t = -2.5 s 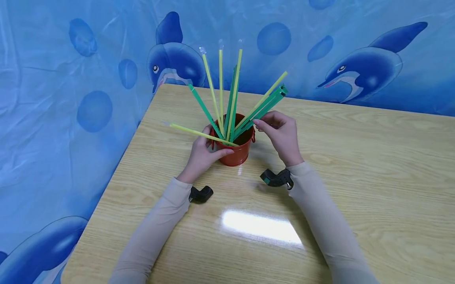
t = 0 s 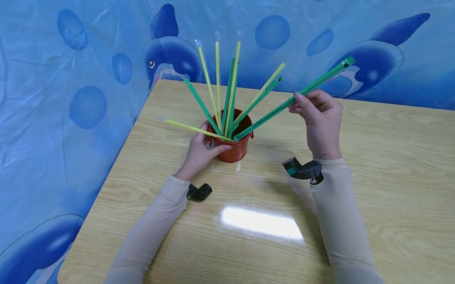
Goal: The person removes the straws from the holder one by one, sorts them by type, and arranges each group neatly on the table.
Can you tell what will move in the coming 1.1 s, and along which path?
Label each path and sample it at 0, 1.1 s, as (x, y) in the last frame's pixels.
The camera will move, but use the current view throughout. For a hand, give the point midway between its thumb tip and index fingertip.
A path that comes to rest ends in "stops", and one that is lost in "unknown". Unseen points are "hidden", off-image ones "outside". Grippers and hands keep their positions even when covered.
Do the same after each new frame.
green wrapped straw: (292, 100) (289, 120)
right hand: (301, 97) (295, 114)

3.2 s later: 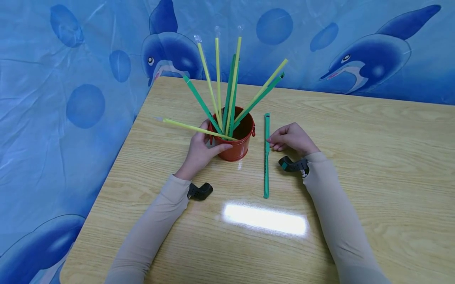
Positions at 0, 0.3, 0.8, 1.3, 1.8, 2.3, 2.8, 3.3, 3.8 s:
right hand: (272, 140) (272, 141) (272, 142) (273, 140) (273, 124) (264, 106) (260, 104) (264, 99) (269, 99)

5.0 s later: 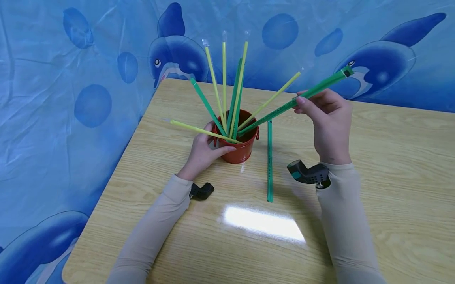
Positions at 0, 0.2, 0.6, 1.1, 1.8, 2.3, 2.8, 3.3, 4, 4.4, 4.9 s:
green wrapped straw: (294, 103) (300, 101) (311, 99) (316, 99) (324, 103) (308, 121) (286, 143) (280, 151) (277, 156) stops
right hand: (302, 97) (308, 95) (322, 92) (328, 91) (339, 92) (318, 103) (290, 121) (284, 129) (281, 134) (281, 137) (281, 139)

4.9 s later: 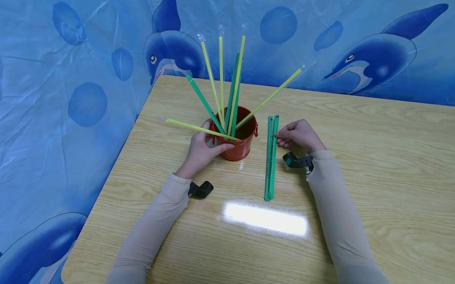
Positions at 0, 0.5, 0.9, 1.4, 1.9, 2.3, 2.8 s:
right hand: (280, 136) (283, 136) (285, 135) (283, 123) (273, 120) (257, 120) (232, 117)

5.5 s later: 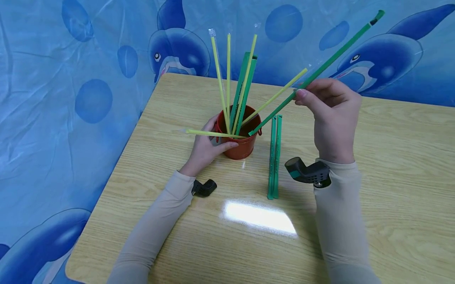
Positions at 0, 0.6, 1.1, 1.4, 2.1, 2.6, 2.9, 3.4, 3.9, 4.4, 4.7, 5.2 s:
green wrapped straw: (313, 78) (328, 83) (331, 92) (327, 103) (309, 130) (299, 141) (293, 144) (289, 149) (286, 152) (283, 154) stops
right hand: (304, 89) (322, 92) (325, 102) (326, 109) (313, 132) (304, 137) (300, 141) (294, 144) (290, 146) stops

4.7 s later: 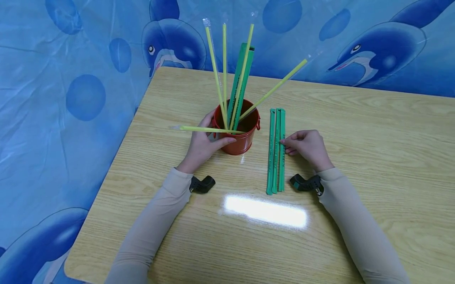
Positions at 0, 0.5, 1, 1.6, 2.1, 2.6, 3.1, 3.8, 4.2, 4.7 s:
right hand: (287, 141) (286, 141) (287, 142) (288, 142) (288, 137) (279, 127) (263, 110) (252, 91) (243, 92) (238, 93)

